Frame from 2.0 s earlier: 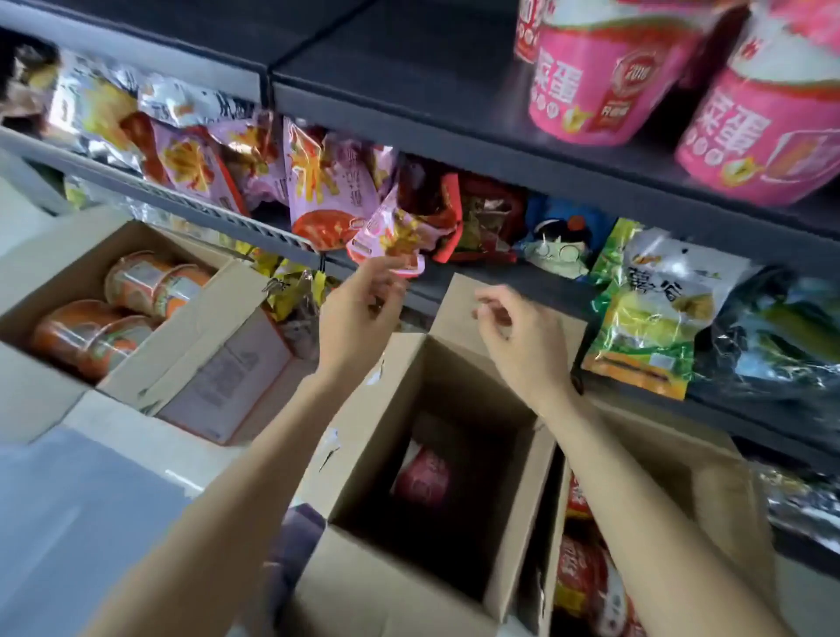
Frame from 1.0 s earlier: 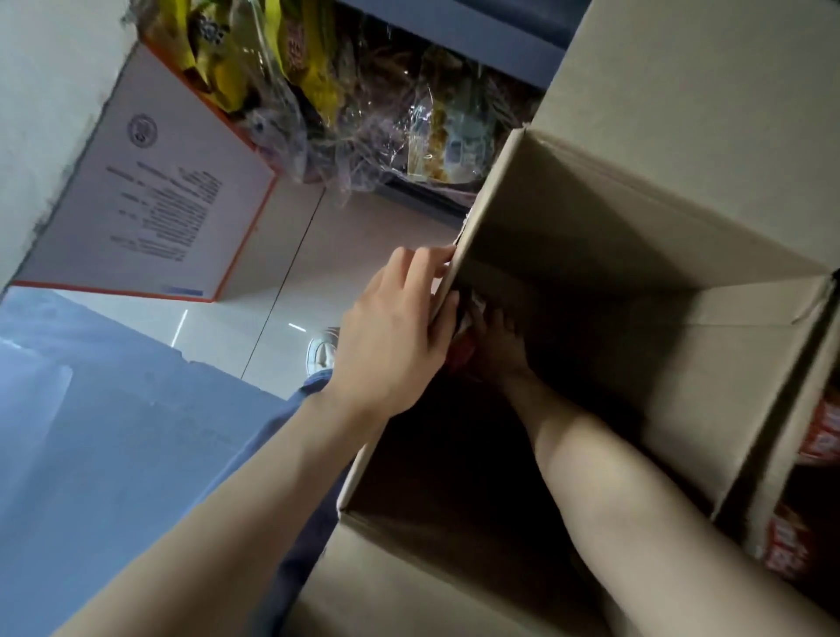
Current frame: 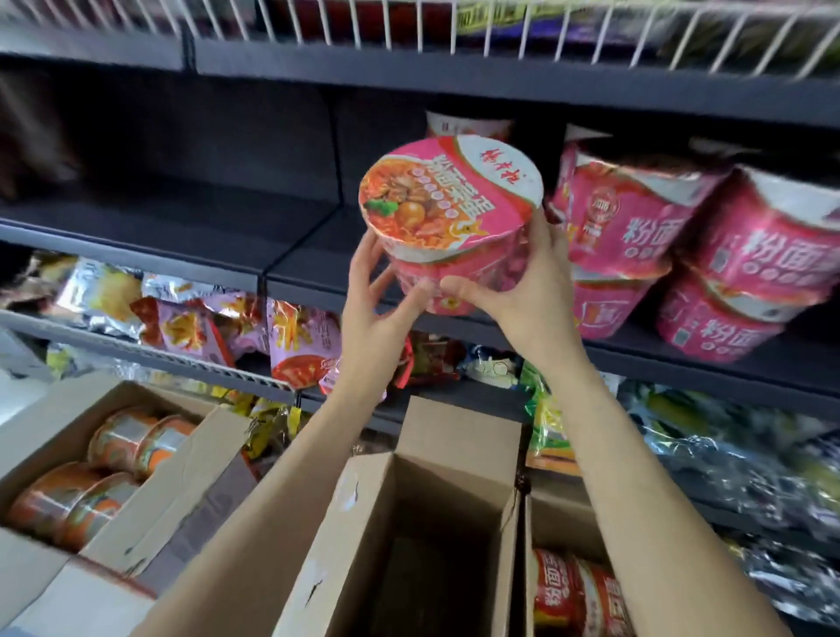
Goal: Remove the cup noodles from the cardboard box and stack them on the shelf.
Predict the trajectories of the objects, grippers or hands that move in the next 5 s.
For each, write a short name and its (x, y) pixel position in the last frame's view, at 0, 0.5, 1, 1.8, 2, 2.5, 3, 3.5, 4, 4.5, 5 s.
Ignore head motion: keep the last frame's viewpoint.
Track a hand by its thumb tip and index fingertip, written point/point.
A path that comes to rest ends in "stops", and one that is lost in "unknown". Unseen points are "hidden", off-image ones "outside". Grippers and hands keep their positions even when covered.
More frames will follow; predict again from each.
pink cup noodles: (453, 223) (499, 184) (500, 196) stops
red cup noodles: (597, 598) (597, 598) (597, 598) (609, 592) (606, 591) (636, 574) (682, 547) (737, 554) (743, 560) (786, 582) (564, 368)
red cup noodles: (551, 587) (551, 587) (551, 587) (551, 587) (551, 587) (543, 575) (559, 575) (583, 593) (598, 590) (599, 590) (376, 412)
left hand: (430, 280)/(384, 228) (480, 208)/(446, 166) (510, 409)/(516, 387) (537, 592)/(519, 529) (562, 593)/(565, 545) (568, 610)/(539, 534) (581, 615)/(572, 574) (568, 584)/(544, 558) (587, 578)/(566, 564) (551, 530)/(543, 517) (295, 409)/(299, 408)
right hand: (438, 276)/(515, 194) (505, 238)/(525, 180) (554, 437)/(547, 403) (585, 630)/(567, 544) (576, 624)/(568, 545) (619, 629)/(632, 543) (671, 571)/(718, 534) (714, 593)/(794, 564) (718, 594)/(799, 563) (746, 626)/outside (540, 431)/(637, 329)

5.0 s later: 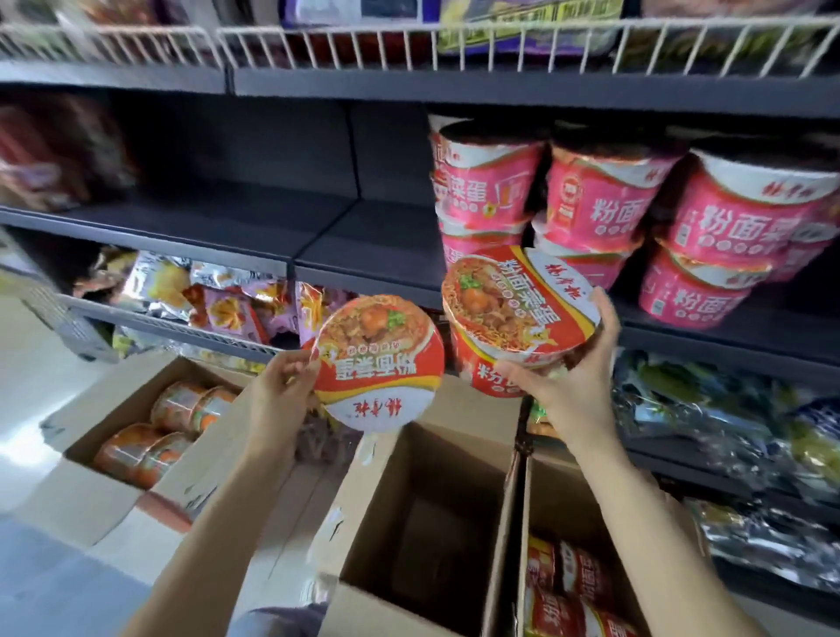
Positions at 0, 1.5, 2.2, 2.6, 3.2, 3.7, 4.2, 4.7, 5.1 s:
red cup noodles: (516, 319) (374, 168) (361, 151) (385, 144) stops
red cup noodles: (377, 364) (377, 237) (373, 213) (393, 203) stops
red cup noodles: (606, 625) (606, 625) (606, 625) (606, 625) (606, 625) outside (620, 559) (687, 513) (700, 516)
red cup noodles: (554, 616) (554, 616) (554, 616) (554, 616) (554, 616) (554, 616) (554, 616) (557, 589) (544, 594)
left hand: (313, 361)/(316, 361) (330, 153)/(328, 140) (359, 196)/(358, 176) (355, 214)/(375, 198) (530, 504)/(505, 454) (532, 544)/(513, 480) (545, 544)/(546, 506) (569, 585)/(551, 541) (541, 565)/(527, 550)
right hand: (499, 370)/(581, 290) (377, 176)/(412, 139) (369, 218)/(379, 171) (389, 248)/(386, 212) (579, 539)/(576, 513) (582, 636)/(561, 568) (601, 605)/(614, 517) (669, 545)/(749, 515) (693, 542)/(762, 523)

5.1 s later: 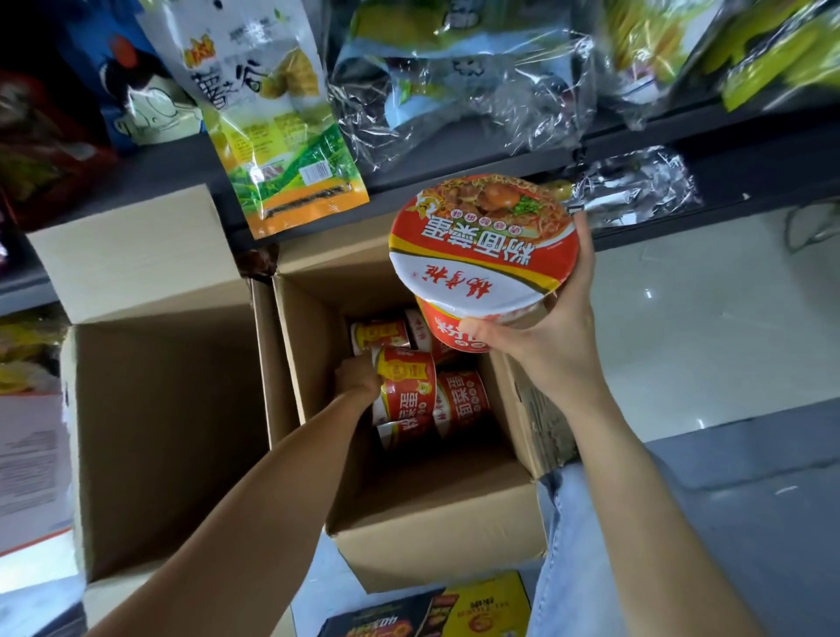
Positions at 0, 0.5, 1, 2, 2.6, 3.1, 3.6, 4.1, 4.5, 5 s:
red cup noodles: (483, 259) (480, 308) hidden hidden hidden hidden hidden hidden hidden hidden
red cup noodles: (403, 384) (350, 350) hidden outside outside stops
red cup noodles: (427, 331) (427, 331) (427, 331) hidden hidden hidden (428, 333) (438, 328) (441, 325) (285, 339)
left hand: (378, 371)/(364, 361) (250, 358)/(256, 337) unknown
right hand: (465, 316)/(568, 218) (437, 387)/(615, 201) unknown

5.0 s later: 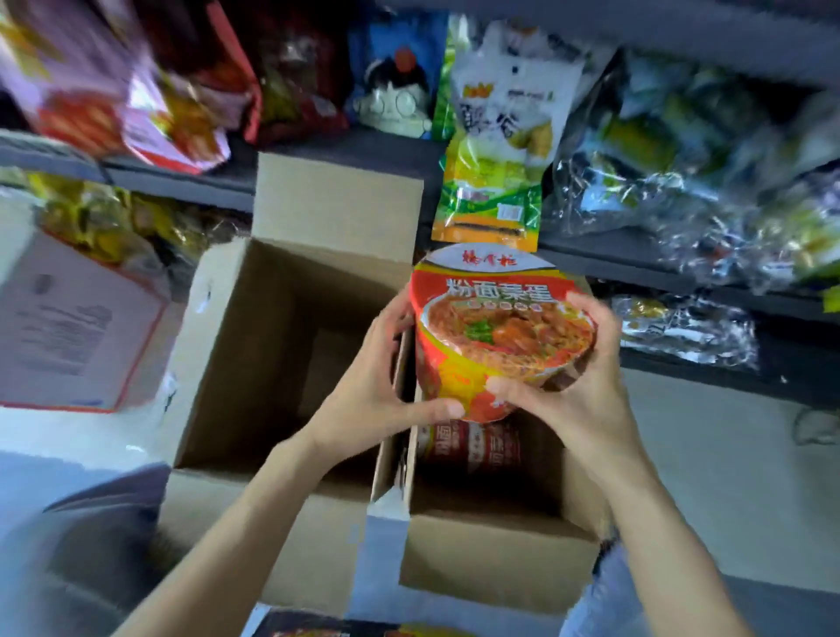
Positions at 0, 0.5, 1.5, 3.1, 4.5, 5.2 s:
red cup noodles: (499, 328) outside outside outside outside outside
left hand: (460, 404)/(412, 288) outside (80, 141)/(91, 120) (437, 342)/(422, 301) unknown
right hand: (484, 387)/(563, 288) outside (216, 218)/(216, 198) (426, 346)/(460, 343) unknown

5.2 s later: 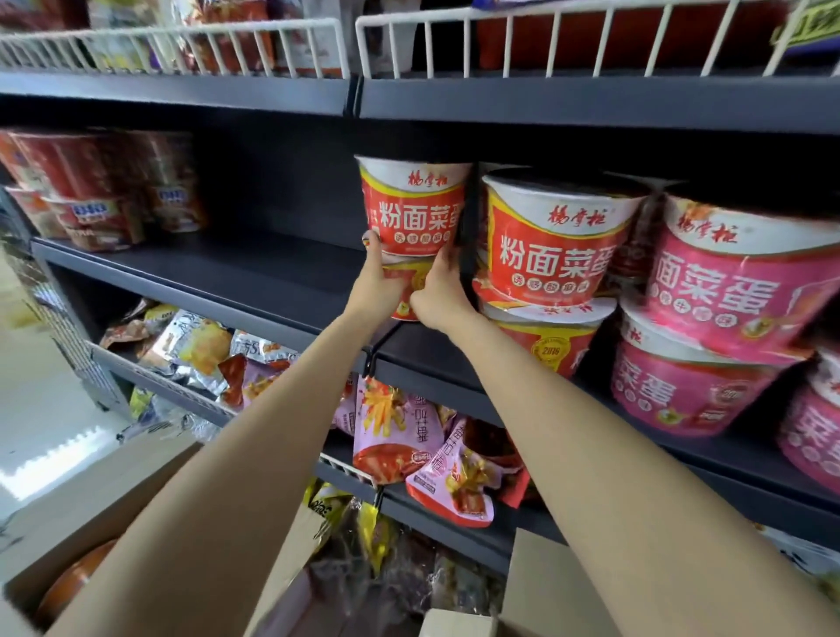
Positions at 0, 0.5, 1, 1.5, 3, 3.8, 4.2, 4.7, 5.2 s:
red cup noodles: (413, 206) (423, 174) stops
red cup noodles: outside outside outside outside outside outside outside outside (420, 619)
left hand: (412, 269)/(373, 229) (442, 400)/(455, 380) outside outside outside outside outside outside outside/(332, 582)
right hand: (404, 294)/(446, 235) (534, 490)/(523, 447) outside outside outside outside outside unknown

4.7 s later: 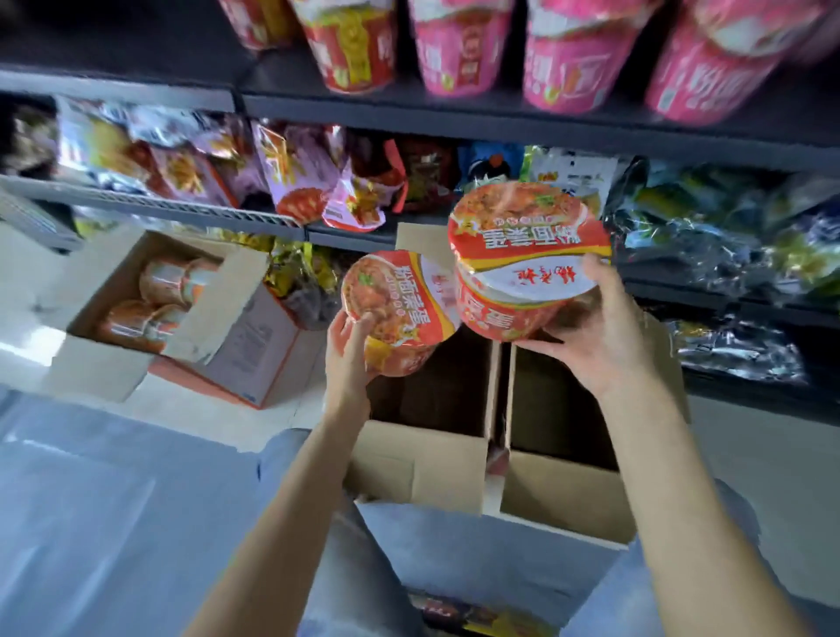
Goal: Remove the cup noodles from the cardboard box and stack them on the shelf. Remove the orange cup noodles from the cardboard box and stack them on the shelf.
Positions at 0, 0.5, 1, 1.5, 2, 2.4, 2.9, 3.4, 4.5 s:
red cup noodles: (398, 313) (298, 233) (221, 79) (260, 62) (255, 33) (259, 45) (259, 45) (259, 45) hidden
red cup noodles: (525, 259) (209, 78) outside outside outside outside hidden hidden hidden
left hand: (374, 312)/(359, 305) (218, 189)/(213, 188) outside (238, 32)/outside (240, 56)/(211, 14) (258, 241)/(271, 232) (281, 416)/(276, 405) (73, 376)/(84, 368) (117, 333)/(143, 303)
right hand: (571, 258)/(554, 260) (323, 32)/(276, 74) outside outside (233, 16)/outside (350, 243)/(349, 231) (401, 376)/(400, 359) (184, 336)/(187, 334) (159, 355)/(162, 300)

